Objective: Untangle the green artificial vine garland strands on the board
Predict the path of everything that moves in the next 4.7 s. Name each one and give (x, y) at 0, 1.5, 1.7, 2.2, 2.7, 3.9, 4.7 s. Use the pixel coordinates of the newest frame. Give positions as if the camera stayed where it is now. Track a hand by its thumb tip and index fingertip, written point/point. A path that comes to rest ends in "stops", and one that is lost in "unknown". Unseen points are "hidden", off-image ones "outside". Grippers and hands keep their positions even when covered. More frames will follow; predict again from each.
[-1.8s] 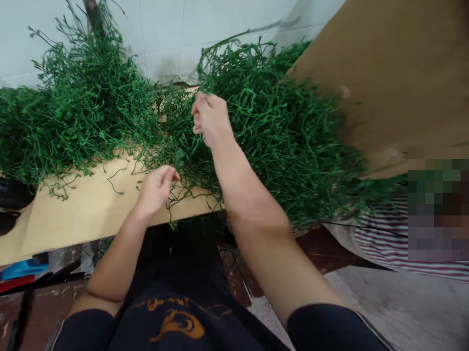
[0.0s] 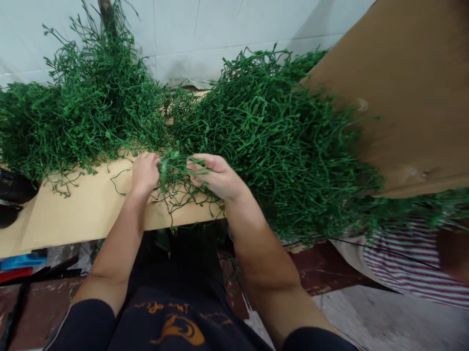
green artificial vine sprig: (172, 166) (183, 163) (189, 162) (178, 158) (174, 162) (175, 141) (226, 161)
left hand: (157, 162)/(161, 166) (178, 154)/(170, 168) (180, 162)/(171, 178) (164, 168)/(159, 186) (159, 158)/(157, 173) (160, 127)/(170, 141) (223, 183)/(216, 191)
right hand: (188, 165)/(192, 171) (195, 142)/(202, 163) (201, 135)/(212, 153) (201, 119)/(202, 134) (185, 130)/(193, 147) (193, 150)/(207, 171) (246, 101)/(236, 135)

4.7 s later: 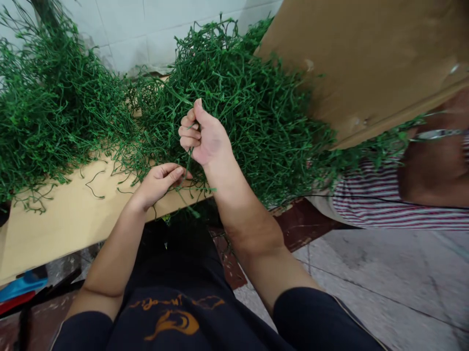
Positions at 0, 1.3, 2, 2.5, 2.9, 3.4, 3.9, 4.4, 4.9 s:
tangled clump of green vines: hidden hidden (156, 143) (158, 126) outside (222, 31) (209, 53) hidden hidden
small bunch of green vine strands: hidden hidden hidden hidden hidden hidden hidden (181, 60) outside
left hand: (189, 168)/(188, 178) (158, 191)/(163, 183) (146, 187)/(142, 174) (150, 186)/(151, 173) (149, 188)/(147, 175) (150, 188)/(149, 176) stops
right hand: (191, 84)/(192, 120) (77, 199)/(73, 183) (159, 186)/(153, 173) (177, 134)/(165, 125) (228, 28)/(225, 1) (224, 55)/(225, 29) (213, 68)/(213, 47) (181, 54)/(162, 42) outside

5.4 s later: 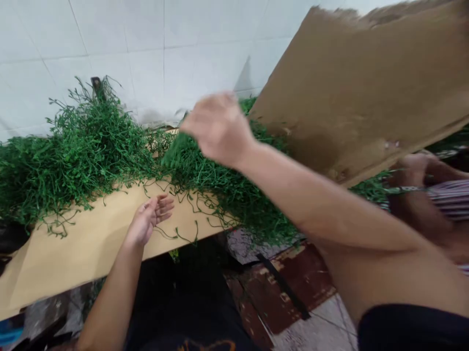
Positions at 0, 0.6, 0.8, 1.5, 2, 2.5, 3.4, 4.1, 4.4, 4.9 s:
small bunch of green vine strands: (178, 148) (194, 206) (192, 206) (190, 209) (195, 205) (194, 176) (187, 189) (203, 188) (217, 167) (197, 174)
left hand: (157, 196)/(167, 196) (187, 211)/(189, 203) (187, 218)/(194, 214) (177, 194)/(179, 200) (174, 183)/(173, 199) (184, 190)/(182, 190) (176, 180)/(178, 186) (172, 179)/(171, 180) (162, 180)/(163, 173) (175, 189)/(180, 171)
right hand: (204, 101)/(198, 119) (197, 182)/(196, 197) (190, 181)/(187, 192) (184, 200)/(187, 200) (193, 193)/(190, 193) (194, 175)/(206, 177) (197, 190)/(202, 201) (218, 170)/(220, 180) (232, 140)/(231, 153) (201, 154)/(206, 166)

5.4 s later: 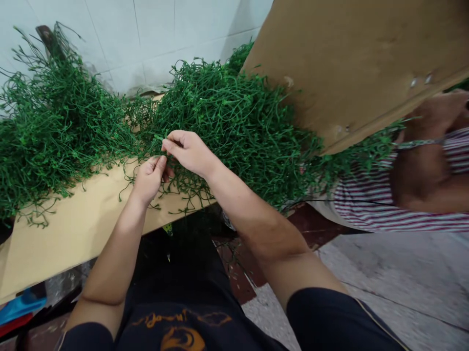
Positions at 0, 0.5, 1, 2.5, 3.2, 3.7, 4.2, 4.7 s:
small bunch of green vine strands: (163, 164) (158, 159) (153, 154) (166, 130) (165, 153) (160, 152) (157, 166) (148, 166)
left hand: (169, 154)/(169, 165) (157, 167)/(159, 180) (148, 172)/(150, 190) (156, 179)/(147, 163) (156, 154)/(152, 157) (152, 152)/(154, 160) (152, 153)/(151, 161) (126, 127)/(126, 146)
right hand: (162, 142)/(168, 152) (152, 128)/(157, 138) (149, 109)/(157, 119) (163, 64)/(174, 91) (197, 144)/(198, 126) (176, 146)/(181, 156) (173, 158)/(170, 162) (163, 177)/(178, 185)

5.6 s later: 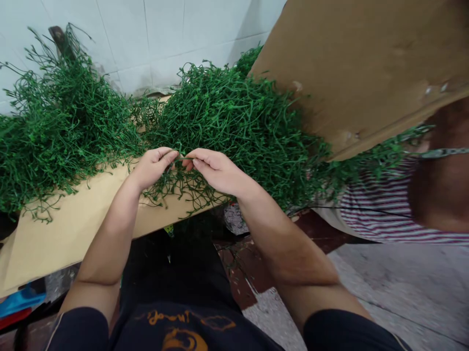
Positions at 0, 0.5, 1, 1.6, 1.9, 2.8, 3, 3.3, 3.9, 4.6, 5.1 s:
small bunch of green vine strands: (176, 170) (175, 174) (163, 184) (194, 168) (196, 168) (171, 172) (167, 176) (159, 176) (157, 175) (155, 182) (168, 176)
left hand: (183, 154)/(179, 165) (182, 162)/(180, 170) (109, 125)/(116, 137) (189, 163)/(186, 161) (187, 171)/(178, 185) (157, 174)/(156, 191) (167, 177)/(165, 189) (151, 165)/(152, 180) (137, 157)/(137, 167) (110, 149)/(108, 158) (158, 156)/(158, 155)
right hand: (191, 162)/(186, 170) (174, 166)/(183, 170) (188, 171)/(197, 183) (201, 132)/(200, 148) (208, 121)/(207, 138) (181, 135)/(180, 149) (166, 169)/(171, 170) (157, 179)/(172, 185) (174, 167)/(185, 179) (176, 193)/(194, 195) (181, 173)/(187, 178)

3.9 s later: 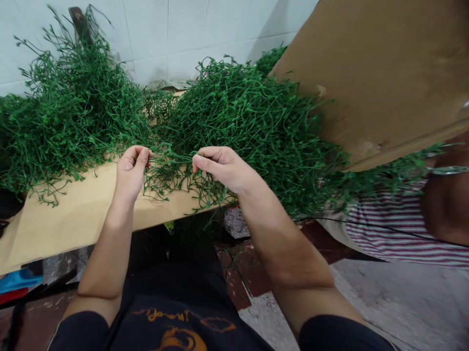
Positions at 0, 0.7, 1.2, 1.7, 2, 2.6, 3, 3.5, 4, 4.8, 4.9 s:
small bunch of green vine strands: (169, 166) (165, 174) (178, 169) (186, 171) (189, 162) (201, 146) (203, 149) (209, 140) (203, 144) (258, 171) (252, 172)
left hand: (150, 146)/(148, 157) (121, 136)/(119, 145) (172, 147)/(169, 147) (190, 164)/(184, 171) (187, 161)/(184, 166) (185, 162)/(175, 148) (195, 162)/(189, 177) (188, 167)/(185, 175) (191, 144)/(190, 148) (126, 134)/(132, 160) (144, 137)/(145, 156)
right hand: (190, 158)/(197, 173) (186, 186)/(204, 190) (193, 166)/(198, 173) (188, 158)/(191, 159) (192, 146)/(207, 159) (208, 109)/(211, 129) (202, 111)/(206, 130) (232, 90)/(225, 114) (219, 92)/(214, 121) (269, 119)/(279, 159) (270, 122)/(271, 160)

